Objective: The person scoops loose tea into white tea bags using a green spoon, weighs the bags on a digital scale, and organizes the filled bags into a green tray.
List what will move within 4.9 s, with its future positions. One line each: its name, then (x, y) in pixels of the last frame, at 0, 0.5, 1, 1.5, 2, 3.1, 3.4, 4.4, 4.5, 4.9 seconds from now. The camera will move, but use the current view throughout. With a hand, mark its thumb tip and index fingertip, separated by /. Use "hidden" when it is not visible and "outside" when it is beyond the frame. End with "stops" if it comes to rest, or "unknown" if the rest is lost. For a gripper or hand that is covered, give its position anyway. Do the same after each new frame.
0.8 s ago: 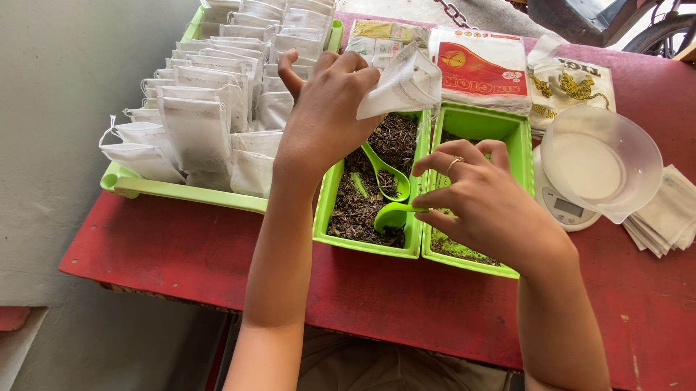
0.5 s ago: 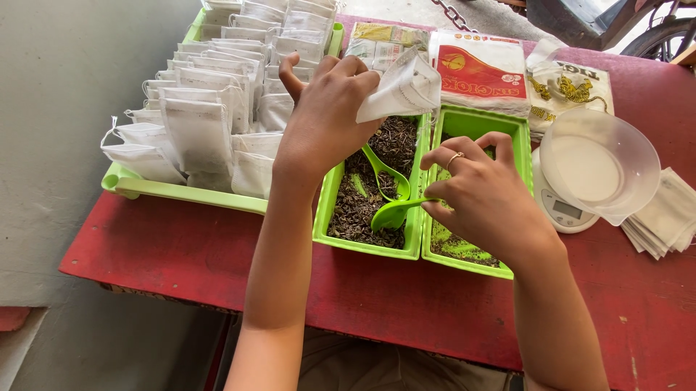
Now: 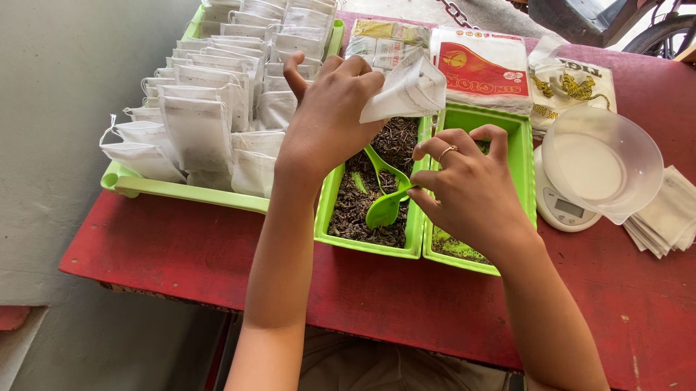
white drawstring tea bag: (408, 91) (405, 91) (407, 96) (387, 117) (389, 143) (366, 70) (387, 74) (473, 91) (473, 84) (482, 78)
green plastic spoon: (391, 203) (384, 174) (396, 192) (433, 172) (479, 136) (388, 180) (384, 203) stops
left hand: (383, 116)/(378, 99) (382, 117)/(374, 100) (382, 124)/(372, 110) (353, 134)/(360, 124) (348, 151)/(363, 151) (376, 99)/(361, 102) (399, 102)/(380, 113) (451, 148)/(437, 139) (454, 145)/(440, 139) (446, 140)/(445, 130)
right hand: (411, 191)/(417, 187) (407, 169)/(405, 166) (414, 173)/(418, 175) (474, 146)/(480, 145) (547, 116)/(541, 107) (405, 164)/(413, 171) (420, 201)/(432, 198) (503, 110)/(514, 103) (468, 143)/(476, 106) (463, 140)/(471, 129)

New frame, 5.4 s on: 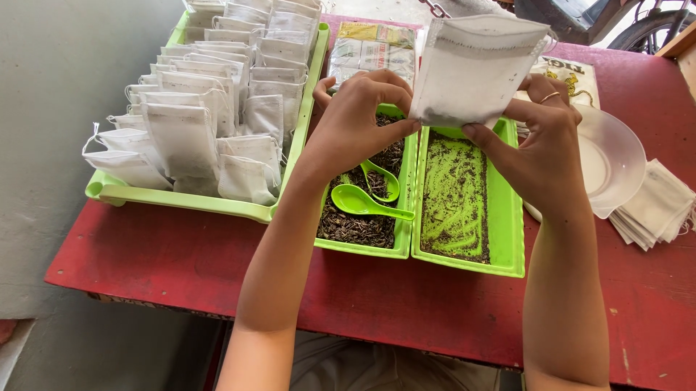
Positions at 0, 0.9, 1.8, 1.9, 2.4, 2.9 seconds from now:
white drawstring tea bag: (474, 72) (465, 112) (435, 126) (437, 130) (446, 137) (437, 142)
left hand: (422, 128)/(412, 126) (439, 162)/(440, 141) (425, 103)/(420, 99) (429, 107)/(421, 103) (444, 122)/(443, 109) (437, 122)/(438, 118)
right hand: (465, 128)/(474, 111) (475, 134)/(476, 101) (508, 99)/(497, 82) (471, 130)/(468, 98) (453, 126)/(476, 120) (460, 130)/(466, 123)

